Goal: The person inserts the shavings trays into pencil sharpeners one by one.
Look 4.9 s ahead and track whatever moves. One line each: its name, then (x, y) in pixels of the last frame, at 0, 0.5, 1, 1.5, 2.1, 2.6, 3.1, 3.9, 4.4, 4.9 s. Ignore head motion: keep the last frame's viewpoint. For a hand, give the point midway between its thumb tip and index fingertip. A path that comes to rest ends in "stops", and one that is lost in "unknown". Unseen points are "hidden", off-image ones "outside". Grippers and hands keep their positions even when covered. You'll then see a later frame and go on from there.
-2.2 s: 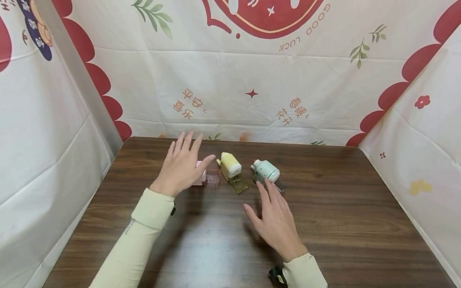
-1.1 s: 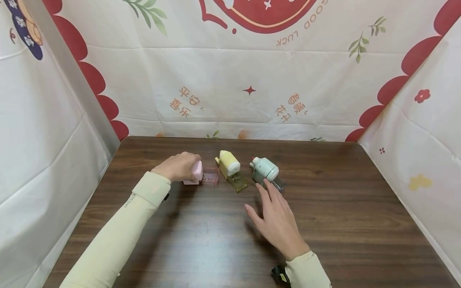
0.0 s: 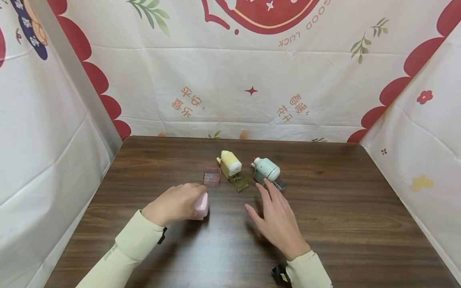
pink pencil sharpener: (201, 206) (203, 214) (202, 214) (202, 214) (202, 214) (202, 214) (204, 211) (212, 206) stops
clear pink shavings tray: (211, 177) (211, 177) (211, 177) (206, 178) (206, 177) (207, 184) (224, 202) (228, 210) (223, 211) (221, 210)
left hand: (208, 207) (208, 217) (209, 217) (208, 216) (209, 215) (208, 217) (211, 215) (218, 209) stops
right hand: (259, 194) (255, 190) (225, 175) (216, 175) (219, 176) (222, 182) (236, 196) (240, 208) (235, 212) (229, 211)

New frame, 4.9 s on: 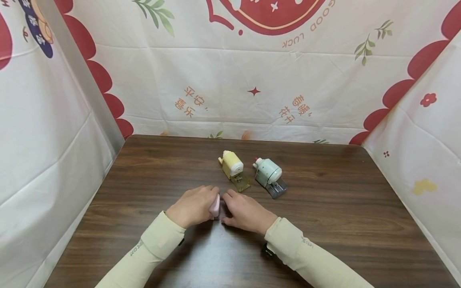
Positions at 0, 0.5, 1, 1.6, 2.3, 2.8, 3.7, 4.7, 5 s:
pink pencil sharpener: (215, 206) (215, 207) (214, 207) (215, 206) (214, 207) (215, 207) (215, 208) (214, 208) (206, 194)
left hand: (219, 208) (219, 208) (220, 208) (220, 208) (220, 208) (220, 208) (220, 208) (219, 207) (210, 192)
right hand: (230, 211) (226, 212) (231, 208) (246, 212) (239, 214) (232, 214) (235, 213) (266, 213) (268, 211)

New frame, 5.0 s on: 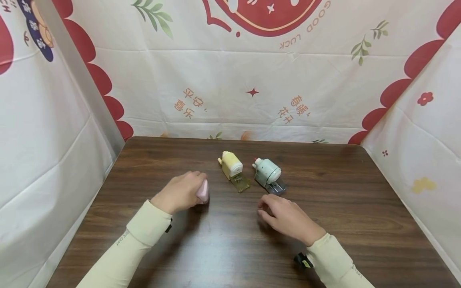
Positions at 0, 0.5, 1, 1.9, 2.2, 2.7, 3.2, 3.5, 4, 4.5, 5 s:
pink pencil sharpener: (202, 191) (184, 166) (179, 160) (167, 159) stops
yellow pencil sharpener: (231, 165) (231, 165) (231, 165) (231, 165) (231, 165) (232, 166) (233, 168) (227, 168) (220, 170) (215, 185) (217, 206)
left hand: (209, 192) (190, 168) (183, 160) (198, 151) (220, 151) (241, 162) (241, 167) (236, 166) (228, 167) (220, 184) (220, 205)

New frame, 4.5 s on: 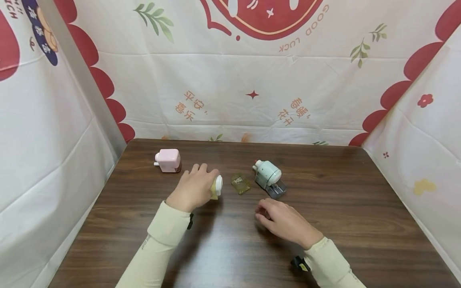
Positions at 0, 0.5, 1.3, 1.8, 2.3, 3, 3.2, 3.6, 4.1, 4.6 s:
yellow pencil sharpener: (215, 186) (217, 208) (221, 215) stops
clear yellow shavings tray: (241, 185) (241, 185) (241, 185) (237, 183) (236, 182) (238, 193) (237, 201) (236, 214) (230, 220) (228, 219)
left hand: (220, 186) (220, 207) (224, 218) stops
right hand: (264, 215) (262, 215) (256, 199) (247, 179) (248, 185) (249, 192) (249, 200) (247, 213) (238, 218) (234, 221)

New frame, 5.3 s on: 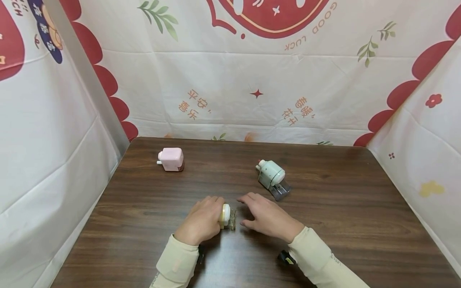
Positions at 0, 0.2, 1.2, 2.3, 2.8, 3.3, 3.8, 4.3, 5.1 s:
right hand: (247, 212) (251, 218) (246, 225) (244, 226) (242, 226) (241, 226) (246, 222) (255, 214) (261, 217)

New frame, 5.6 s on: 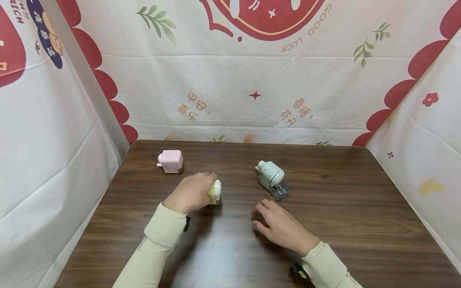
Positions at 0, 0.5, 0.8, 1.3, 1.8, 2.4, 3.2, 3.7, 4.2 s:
yellow pencil sharpener: (215, 191) (210, 169) (209, 163) (207, 162) (208, 162) (203, 164) stops
left hand: (219, 194) (214, 169) (214, 162) (211, 160) (214, 158) (229, 153) (278, 165) (282, 175) (279, 172)

